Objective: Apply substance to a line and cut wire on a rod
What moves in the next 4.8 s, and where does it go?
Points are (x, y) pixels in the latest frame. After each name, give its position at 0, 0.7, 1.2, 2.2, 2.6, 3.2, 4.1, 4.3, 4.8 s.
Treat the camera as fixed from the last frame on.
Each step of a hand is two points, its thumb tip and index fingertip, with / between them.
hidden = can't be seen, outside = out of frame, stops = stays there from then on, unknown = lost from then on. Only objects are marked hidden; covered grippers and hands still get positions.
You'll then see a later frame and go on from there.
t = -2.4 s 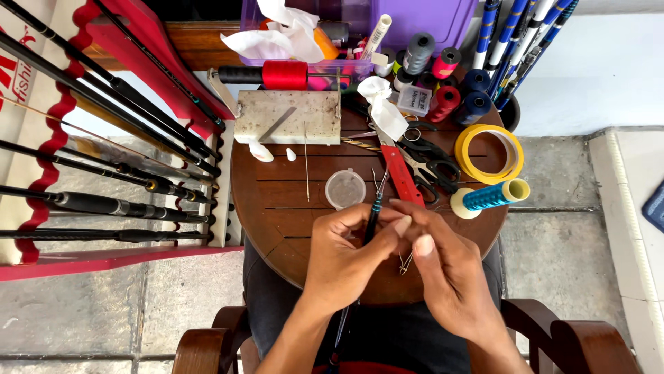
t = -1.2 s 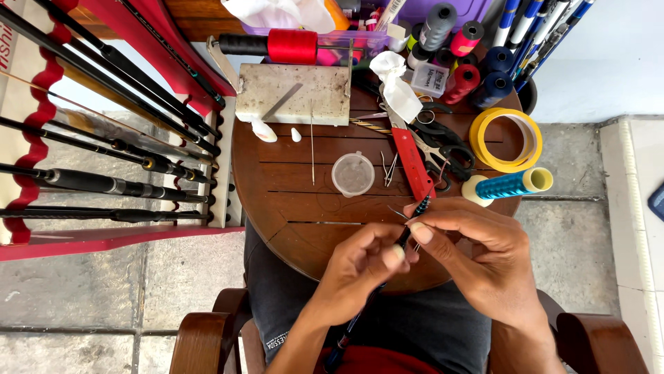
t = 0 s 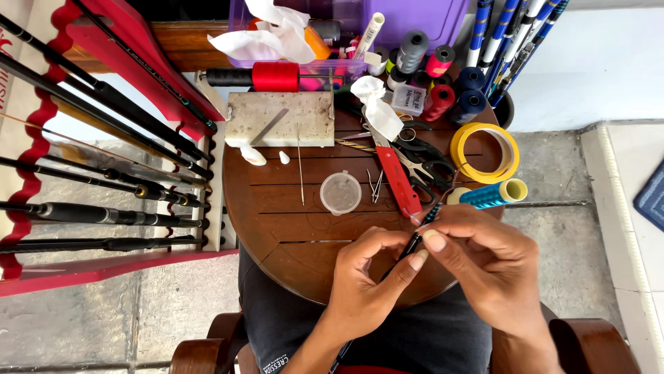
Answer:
black fishing rod with blue wrapping: (408, 247) (410, 246) (406, 248) (391, 259) (391, 261) (390, 259) (394, 258) (392, 257) (382, 249)
strand of blue thread: hidden (412, 215) (418, 235) (419, 252) (417, 251) (420, 249) (424, 248) (423, 246) hidden
left hand: (421, 258)/(417, 247) (417, 256)/(415, 225) (414, 258)/(407, 241) (404, 255)/(390, 237) (404, 253)/(394, 237) (402, 257)/(393, 236) (407, 266)/(396, 239) (404, 265)/(395, 238) (396, 258)/(385, 228)
right hand: (428, 241)/(425, 233) (427, 236)/(424, 228) (435, 250)/(432, 245) (427, 264)/(435, 260) (424, 258)/(431, 259) (432, 259)/(438, 260) (440, 248)/(443, 249) (439, 244)/(440, 246) (402, 260)/(403, 256)

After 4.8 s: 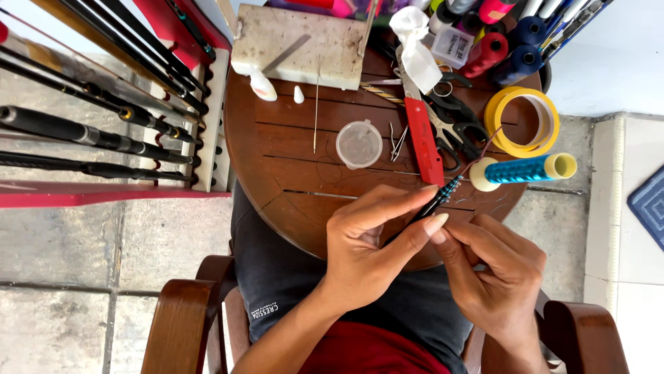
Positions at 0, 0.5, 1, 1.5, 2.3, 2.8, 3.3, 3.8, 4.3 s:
black fishing rod with blue wrapping: (422, 214) (409, 218) (373, 204) (398, 234) (317, 179) (318, 172) (316, 165) (319, 170) (351, 196)
thin wooden stick: (316, 110) (316, 110) (316, 110) (316, 110) (376, 93) (401, 163) (396, 163) (397, 163) (452, 209)
left hand: (436, 226)/(432, 191) (433, 223)/(424, 188) (393, 214)/(381, 181) (421, 224)/(418, 197) (342, 181)/(323, 152) (334, 174)/(314, 148) (334, 170)/(313, 142) (338, 171)/(317, 144) (370, 193)/(356, 166)
right hand: (436, 229)/(437, 224) (425, 239)/(426, 241) (413, 244)/(405, 221) (323, 119)/(316, 106) (359, 108)/(359, 103) (400, 164)/(399, 160) (397, 164)/(398, 161) (402, 165)/(400, 161) (448, 212)/(470, 202)

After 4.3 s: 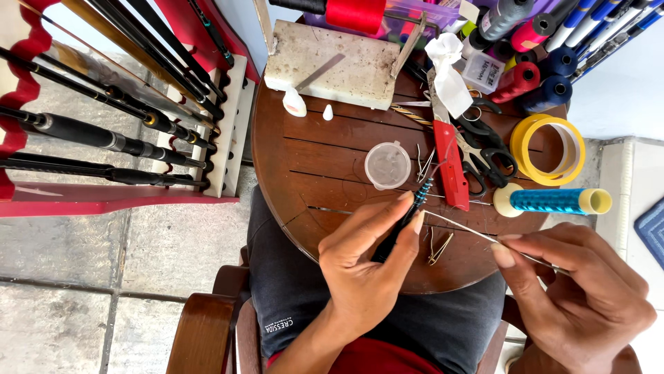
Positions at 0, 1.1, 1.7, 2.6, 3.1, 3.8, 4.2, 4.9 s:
black fishing rod with blue wrapping: (399, 225) (402, 233) (407, 257) (411, 251) (468, 229) (462, 254) (457, 265) (440, 267)
thin wooden stick: (495, 241) (456, 145) (353, 121) stops
metal nail clipper: (438, 248) (438, 248) (438, 248) (438, 248) (453, 265) (484, 299) (561, 304) (504, 259)
left hand: (417, 223)/(408, 197) (421, 229)/(412, 204) (430, 250)/(422, 222) (432, 247)/(412, 212) (458, 249)/(468, 237) (486, 257)/(473, 218) (481, 264)/(479, 231) (468, 259)/(468, 235)
right hand: (494, 245)/(518, 237) (463, 146)/(467, 158) (352, 117)/(349, 131) (455, 125)/(453, 148) (458, 258)/(458, 252) (487, 310)/(486, 313) (585, 341)/(618, 237) (515, 285)/(497, 220)

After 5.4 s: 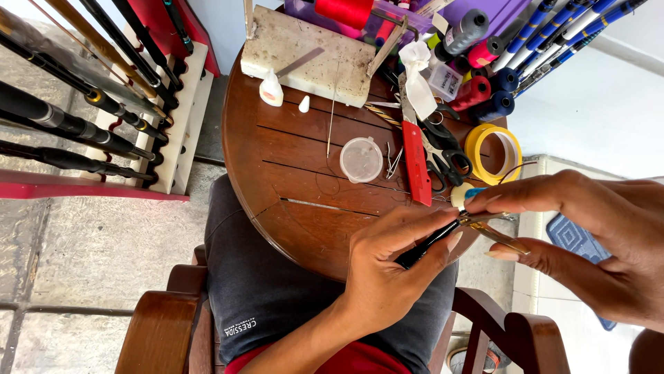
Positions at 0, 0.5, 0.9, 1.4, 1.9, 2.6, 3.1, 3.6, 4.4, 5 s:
black fishing rod with blue wrapping: (427, 244) (432, 242) (426, 226) (438, 214) (451, 238) (450, 221) (430, 202) (429, 205) (438, 217) (435, 212)
metal nail clipper: (490, 229) (498, 229) (610, 240) hidden hidden hidden (435, 232) hidden hidden hidden
strand of blue thread: hidden hidden hidden hidden hidden (472, 222) (463, 209) (465, 217) (466, 226) (470, 228)
left hand: (454, 236)/(456, 214) (457, 238)/(459, 214) (447, 231)/(435, 183) (450, 228)/(436, 185) (471, 252)/(457, 207) (466, 237)/(451, 218) (437, 216)/(429, 198) (445, 222)/(428, 199) (450, 234)/(435, 217) (446, 229)/(437, 206)
right hand: (500, 257)/(484, 196) (505, 254)/(488, 204) (592, 285)/(611, 199) (402, 245)/(408, 234) (525, 250)/(494, 208) (491, 229)/(494, 225) (500, 218)/(503, 220) (515, 231)/(523, 232) (510, 236)/(519, 234) (515, 244)/(526, 241)

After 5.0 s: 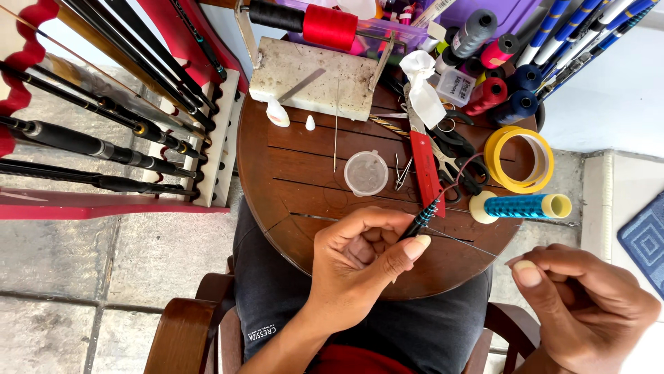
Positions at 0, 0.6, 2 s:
black fishing rod with blue wrapping: (410, 232) (423, 243) (409, 248)
left hand: (420, 249)/(413, 226) (416, 252)/(427, 236) (422, 264)/(415, 230)

